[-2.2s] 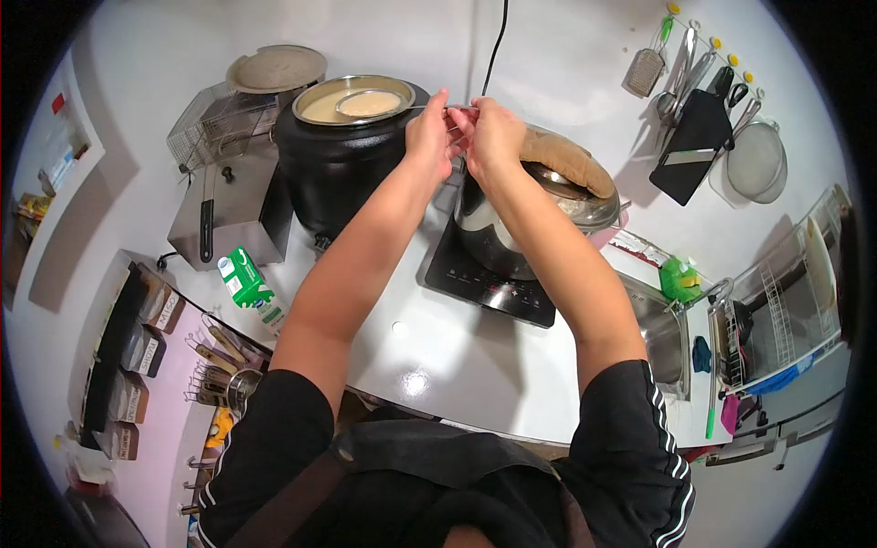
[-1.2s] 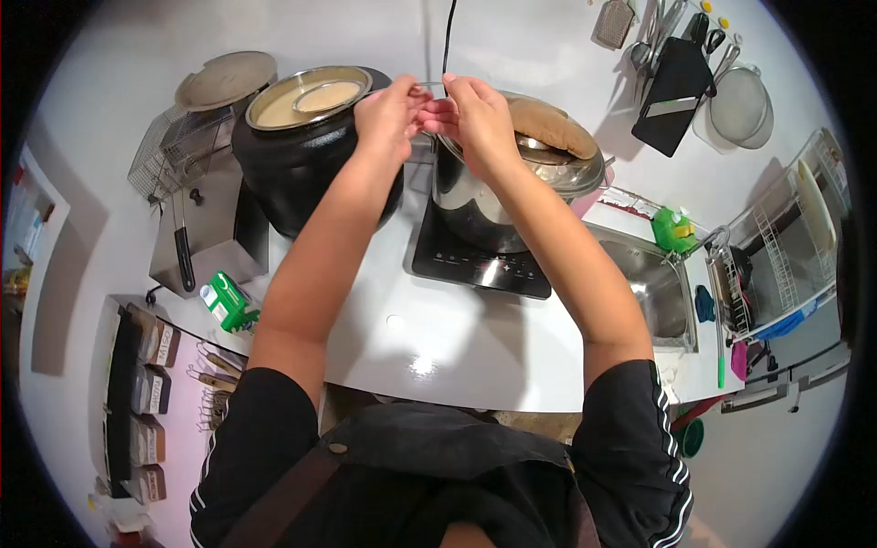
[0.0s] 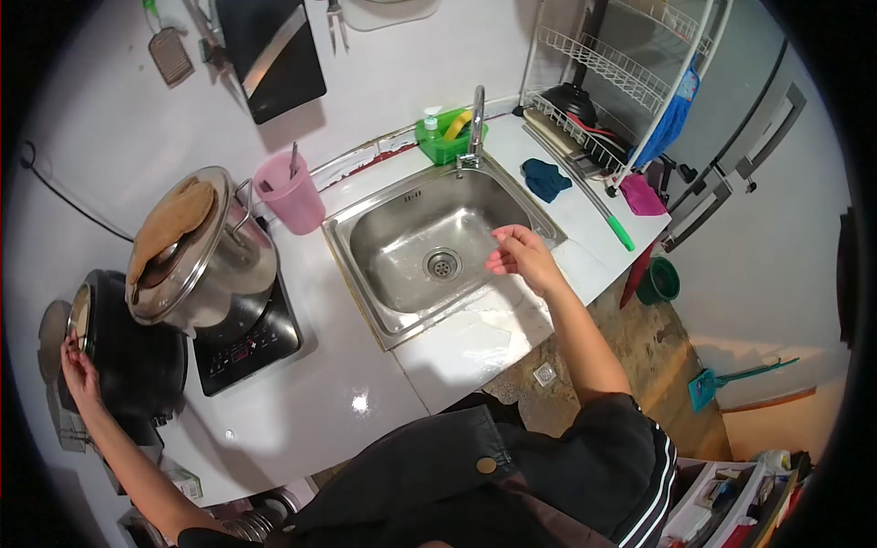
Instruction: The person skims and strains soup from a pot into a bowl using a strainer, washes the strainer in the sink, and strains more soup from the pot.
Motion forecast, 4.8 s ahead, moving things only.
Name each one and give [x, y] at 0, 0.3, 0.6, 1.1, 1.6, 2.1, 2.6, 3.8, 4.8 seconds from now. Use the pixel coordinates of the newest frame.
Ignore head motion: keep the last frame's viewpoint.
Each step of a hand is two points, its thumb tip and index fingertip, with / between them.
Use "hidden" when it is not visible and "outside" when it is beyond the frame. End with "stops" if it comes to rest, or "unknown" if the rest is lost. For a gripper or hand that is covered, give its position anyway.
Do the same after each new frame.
metal mesh skimmer strainer: [79, 318] [78, 320] [77, 327] [79, 327] [82, 317] [70, 318] [65, 329] [64, 386] [61, 376]
black bowl: [569, 103] [569, 103] [569, 103] [569, 103] [563, 99] [569, 94] [598, 99] [238, 464] [212, 473]
left hand: [65, 342]/[70, 330] [64, 349]/[67, 335] [63, 361]/[67, 347] [75, 370]/[72, 360] [65, 355]/[72, 349] [56, 345]/[61, 342] [52, 353]/[58, 350] [59, 408]/[67, 402] [55, 398]/[62, 391]
right hand: [500, 235]/[494, 237] [541, 178]/[537, 182] [568, 121]/[564, 121] [577, 94]/[577, 100] [574, 102]/[586, 105] [578, 100]/[587, 109] [609, 116]/[619, 121] [305, 462]/[291, 463] [292, 474]/[269, 475]

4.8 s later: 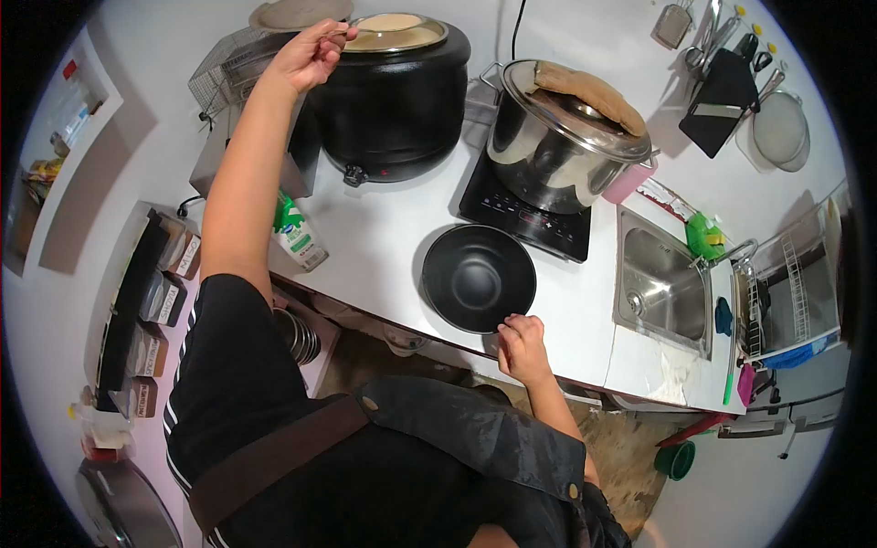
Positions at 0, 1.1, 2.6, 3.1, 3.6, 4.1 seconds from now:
metal mesh skimmer strainer: [385, 23] [505, 306] [498, 263] [496, 237] [441, 199] [405, 182]
black bowl: [478, 278] [508, 341] [479, 279] [472, 274] [411, 242] [374, 234]
left hand: [343, 22]/[354, 31] [438, 369]/[439, 366] [443, 297]/[447, 283] [430, 294]/[437, 274] [373, 267]/[374, 245] [345, 267]/[344, 247]
right hand: [503, 342]/[501, 327] [530, 433]/[533, 428] [535, 364]/[531, 328] [552, 339]/[542, 299] [509, 282]/[503, 272] [479, 262]/[471, 246]

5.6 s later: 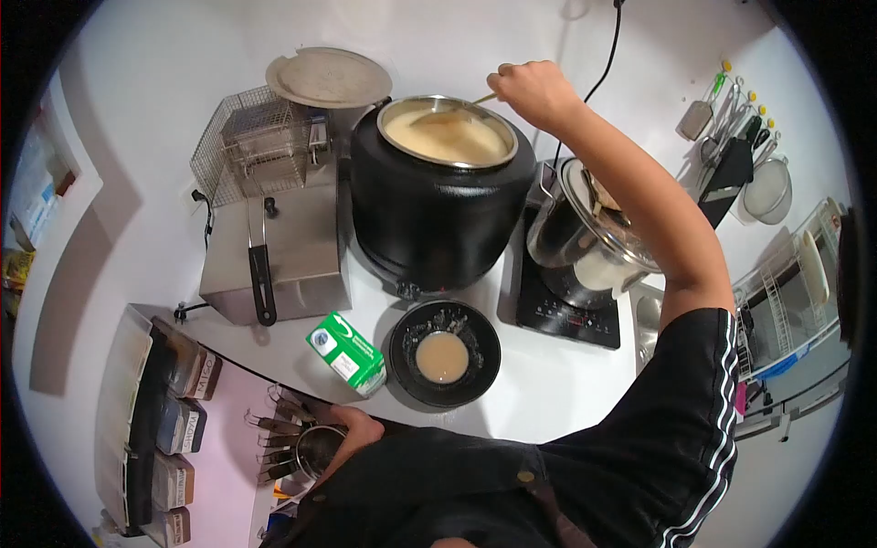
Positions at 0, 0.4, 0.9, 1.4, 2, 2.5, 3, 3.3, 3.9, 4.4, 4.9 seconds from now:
metal mesh skimmer strainer: [449, 118] [451, 123] [480, 135] [477, 144] [469, 145] [431, 139] [432, 140] [439, 138] [459, 145] [462, 144] [465, 135]
left hand: [337, 398]/[354, 394] [328, 402]/[337, 385] [328, 399]/[343, 386] [331, 400]/[345, 392] [330, 400]/[338, 391] [331, 401]/[338, 395] [329, 402]/[338, 390] [346, 394]/[367, 375] [348, 399]/[368, 391] stops
right hand: [509, 90]/[508, 88] [463, 97]/[464, 99] [489, 111]/[484, 114] [495, 125]/[494, 132] [541, 127]/[533, 134] [550, 131]/[540, 137] [551, 141]/[539, 144] [559, 142]/[549, 144] [591, 146]/[580, 148] [597, 152]/[586, 152] [605, 149]/[593, 148]

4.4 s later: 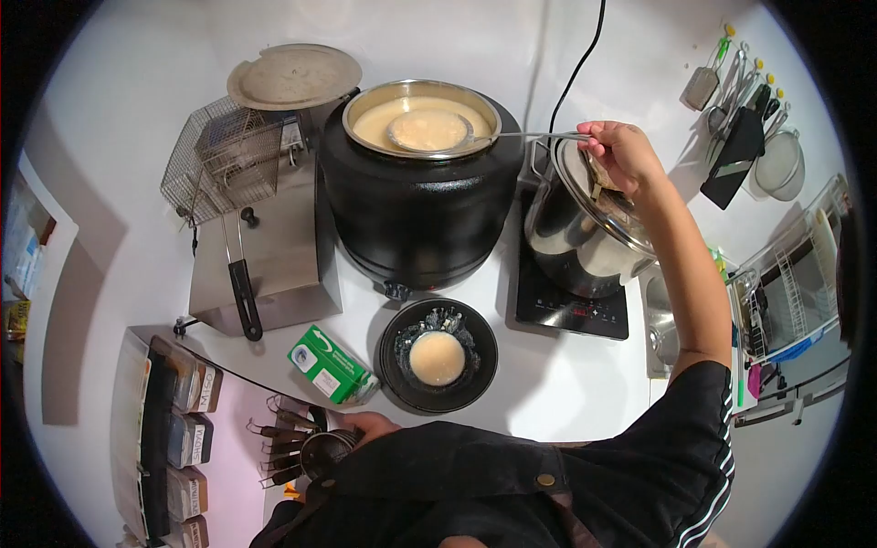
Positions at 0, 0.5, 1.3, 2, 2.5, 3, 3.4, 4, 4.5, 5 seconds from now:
metal mesh skimmer strainer: [437, 132] [439, 121] [438, 122] [437, 123] [437, 131] [438, 126] [446, 133] [460, 138] [469, 140] [491, 139]
left hand: [347, 402]/[367, 394] [347, 402]/[367, 396] [349, 402]/[367, 398] [349, 404]/[367, 400] [347, 407]/[364, 404] [380, 427]/[380, 422] [492, 431]/[502, 399] [544, 178]/[565, 142] [541, 182]/[559, 162] [531, 186]/[552, 175]
right hand: [592, 129]/[579, 129] [601, 125]/[587, 124] [597, 130]/[586, 126] [598, 132]/[585, 126] [602, 149]/[589, 143] [596, 146]/[585, 141] [597, 156]/[586, 151] [588, 169]/[576, 164] [580, 169]/[564, 170] [605, 203]/[600, 189]

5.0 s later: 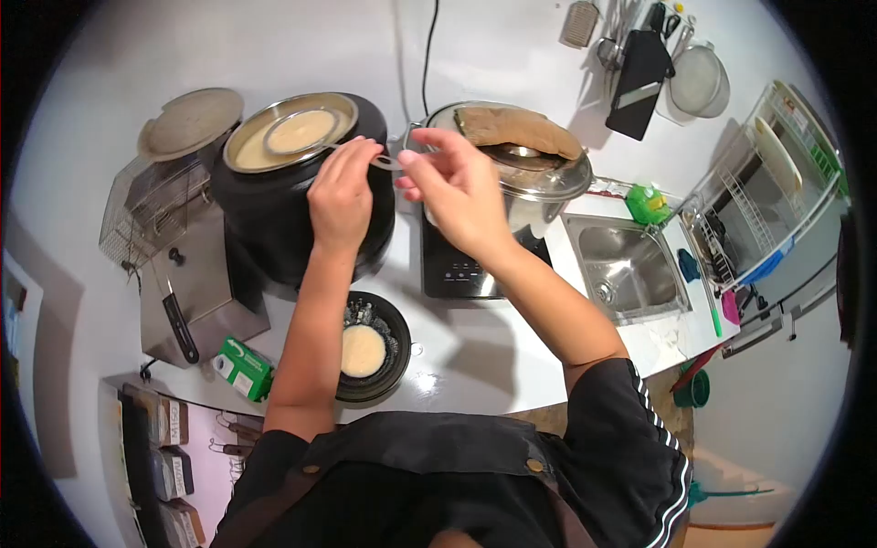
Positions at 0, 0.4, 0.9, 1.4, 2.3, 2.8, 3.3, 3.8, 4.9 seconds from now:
metal mesh skimmer strainer: [307, 133] [320, 122] [305, 121] [287, 131] [282, 133] [283, 135] [282, 137] [279, 138] [287, 134]
metal spoon: hidden hidden hidden [671, 152] [303, 94] [305, 95] [310, 95] [315, 93] [298, 96]
left hand: [360, 162]/[374, 146] [352, 161]/[366, 149] [346, 166]/[352, 156] [335, 174]/[341, 159] [329, 179]/[334, 166] stops
right hand: [416, 151]/[422, 142] [610, 159]/[609, 162] [584, 148]/[588, 151] [662, 141]/[663, 141] [316, 68]/[324, 62] [320, 65]/[326, 59] [319, 63]/[325, 55] [321, 62]/[326, 55] [309, 71]/[313, 66]

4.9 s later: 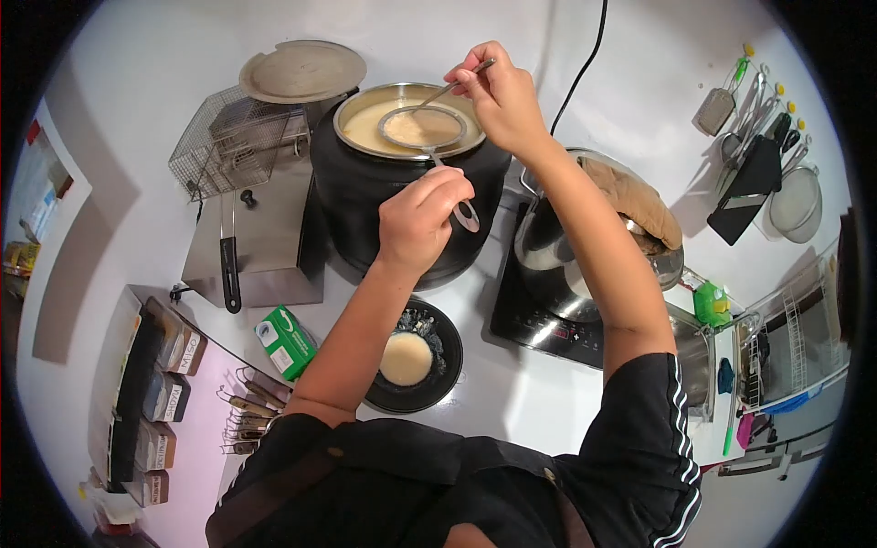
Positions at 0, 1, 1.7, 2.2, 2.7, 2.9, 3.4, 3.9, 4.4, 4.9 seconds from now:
metal spoon: [443, 92] [474, 103] [448, 102] [464, 101] [467, 99] [465, 94] stops
left hand: [450, 197]/[465, 188] [441, 192]/[450, 187] [443, 194]/[454, 191] [434, 196]/[453, 189] [440, 191]/[448, 190] [437, 195]/[455, 188] [437, 205]/[447, 198] [425, 198]/[434, 195] [415, 193]/[427, 192] [422, 200]/[431, 195]
right hand: [463, 70]/[468, 67] [491, 69]/[497, 63] [478, 75]/[483, 73] [488, 71]/[495, 71] [489, 64]/[495, 62] [477, 63]/[484, 61] [479, 57]/[487, 55] [479, 63]/[485, 56] stops

